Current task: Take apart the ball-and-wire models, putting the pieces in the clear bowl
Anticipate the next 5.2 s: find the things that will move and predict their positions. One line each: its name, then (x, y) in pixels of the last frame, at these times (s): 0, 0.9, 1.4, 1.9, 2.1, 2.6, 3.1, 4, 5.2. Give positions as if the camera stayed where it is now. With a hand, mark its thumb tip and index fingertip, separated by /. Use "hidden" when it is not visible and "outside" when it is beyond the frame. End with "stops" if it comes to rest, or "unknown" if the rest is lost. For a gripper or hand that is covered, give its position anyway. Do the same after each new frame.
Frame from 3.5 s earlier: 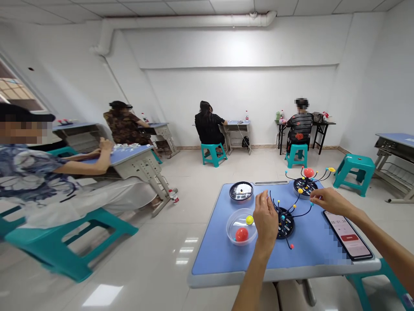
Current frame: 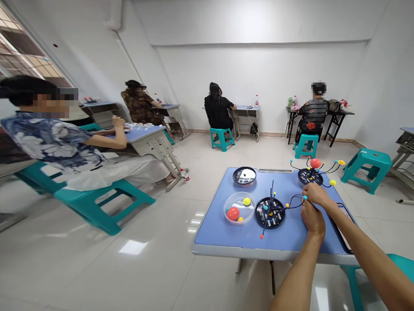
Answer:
long black wire arm: (294, 197) (244, 202) (239, 212) stops
left hand: (308, 204)/(312, 198) (302, 249)/(309, 244) (284, 216)/(282, 206) (284, 216)/(292, 211) (283, 216)/(292, 211) (282, 216)/(289, 208) (284, 215)/(288, 210) (300, 206)/(305, 207) (300, 233)/(304, 228)
right hand: (306, 194)/(306, 199) (256, 195)/(256, 198) (287, 199)/(288, 201) (290, 206)/(289, 211) (289, 206)/(288, 211) (266, 192)/(259, 192) (249, 200)/(245, 201) (306, 199)/(305, 208) (245, 202)/(247, 205)

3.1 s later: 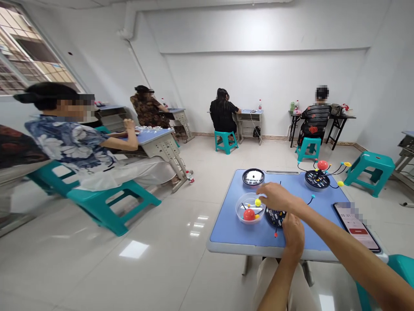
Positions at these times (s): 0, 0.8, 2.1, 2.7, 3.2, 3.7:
left hand: (294, 212)/(298, 208) (309, 204)/(313, 205) (311, 229)/(314, 225) (277, 255)/(283, 247) (287, 226)/(294, 219) (292, 227)/(296, 226)
right hand: (264, 197)/(259, 198) (315, 197)/(315, 205) (259, 199)/(261, 202) (274, 237)/(276, 239) (293, 226)/(289, 230) (295, 221)/(295, 230)

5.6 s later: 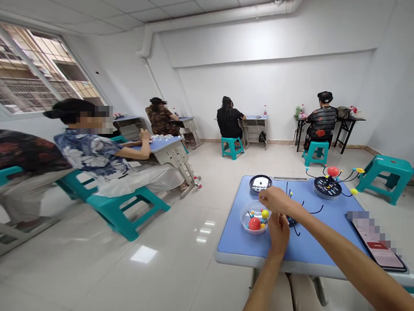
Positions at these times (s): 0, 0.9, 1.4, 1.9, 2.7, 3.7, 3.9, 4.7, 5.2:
short black wire arm: hidden hidden hidden (287, 208) (287, 209) (278, 204) (270, 230) (221, 283) (251, 213)
right hand: (266, 199)/(265, 204) (295, 191)/(296, 195) (266, 202)/(262, 205) (296, 196)/(294, 203) (298, 202)/(289, 201) (287, 207)/(285, 209) (281, 237)/(274, 235) (315, 245)/(309, 248) (257, 208)/(258, 213)

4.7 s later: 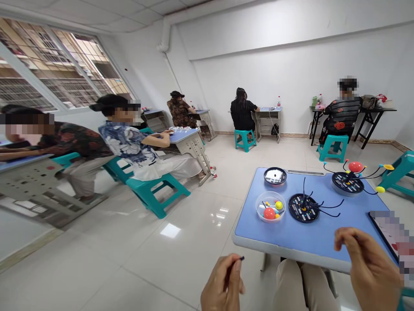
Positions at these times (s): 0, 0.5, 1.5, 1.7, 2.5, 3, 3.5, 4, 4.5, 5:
short black wire arm: (241, 258) (265, 200) hidden hidden hidden hidden hidden hidden hidden hidden
short black wire arm: (310, 195) (310, 195) (304, 197) (306, 193) (276, 211) (255, 249) (266, 200) hidden hidden hidden
bent black wire arm: hidden hidden hidden hidden hidden hidden hidden (305, 193) (303, 198) (300, 199)
left hand: (243, 257)/(246, 254) (261, 200)/(266, 197) (303, 201)/(307, 200) unknown
right hand: (335, 235)/(328, 237) (272, 196)/(273, 200) (309, 195)/(307, 199) (310, 188)/(307, 192) (284, 219)/(278, 212) (326, 239)/(320, 244) (274, 198)/(272, 199) (312, 191)/(301, 189) (310, 195)/(306, 198) (310, 201)/(304, 204)

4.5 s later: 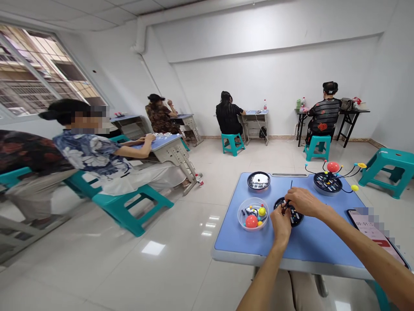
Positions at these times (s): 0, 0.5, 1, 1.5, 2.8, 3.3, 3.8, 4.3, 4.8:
bent black wire arm: (286, 206) (280, 208) (257, 236) (237, 203) hidden hidden hidden hidden hidden
bent black wire arm: hidden hidden hidden hidden (289, 204) (290, 203) (290, 201) (288, 203) (268, 216)
left hand: (290, 207)/(291, 206) (282, 210)/(280, 209) (260, 231)/(262, 244) (235, 207)/(238, 213) (287, 209)/(292, 210) (287, 210)/(291, 206) (289, 207)/(292, 204) (286, 207)/(286, 198) (265, 216)/(266, 218)
right hand: (292, 202)/(288, 205) (290, 210)/(285, 213) (266, 240)/(268, 253) (266, 216)/(266, 219) (298, 201)/(293, 204) (295, 202)/(291, 204) (297, 198)/(293, 202) (296, 199)/(293, 204) (292, 218)/(288, 206)

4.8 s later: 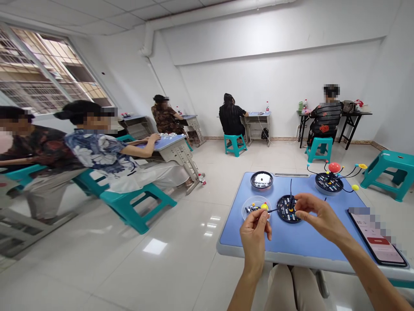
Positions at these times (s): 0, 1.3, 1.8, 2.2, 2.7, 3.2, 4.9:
bent black wire arm: (271, 211) (311, 225) (262, 204) hidden hidden hidden hidden
long black wire arm: (314, 208) (314, 208) (314, 208) (314, 208) (303, 203) (295, 198) (288, 234)
left hand: (268, 211)/(269, 213) (229, 251)/(230, 251) (247, 208)/(248, 205) (250, 207)/(250, 202) (282, 214)/(284, 209) (289, 204)/(293, 204) (276, 242)/(275, 241)
right hand: (293, 213)/(289, 202) (302, 224)/(302, 231) (266, 208)/(262, 209) (267, 208)/(264, 211) (295, 192)/(289, 192) (296, 201)/(292, 204) (298, 225)/(292, 234)

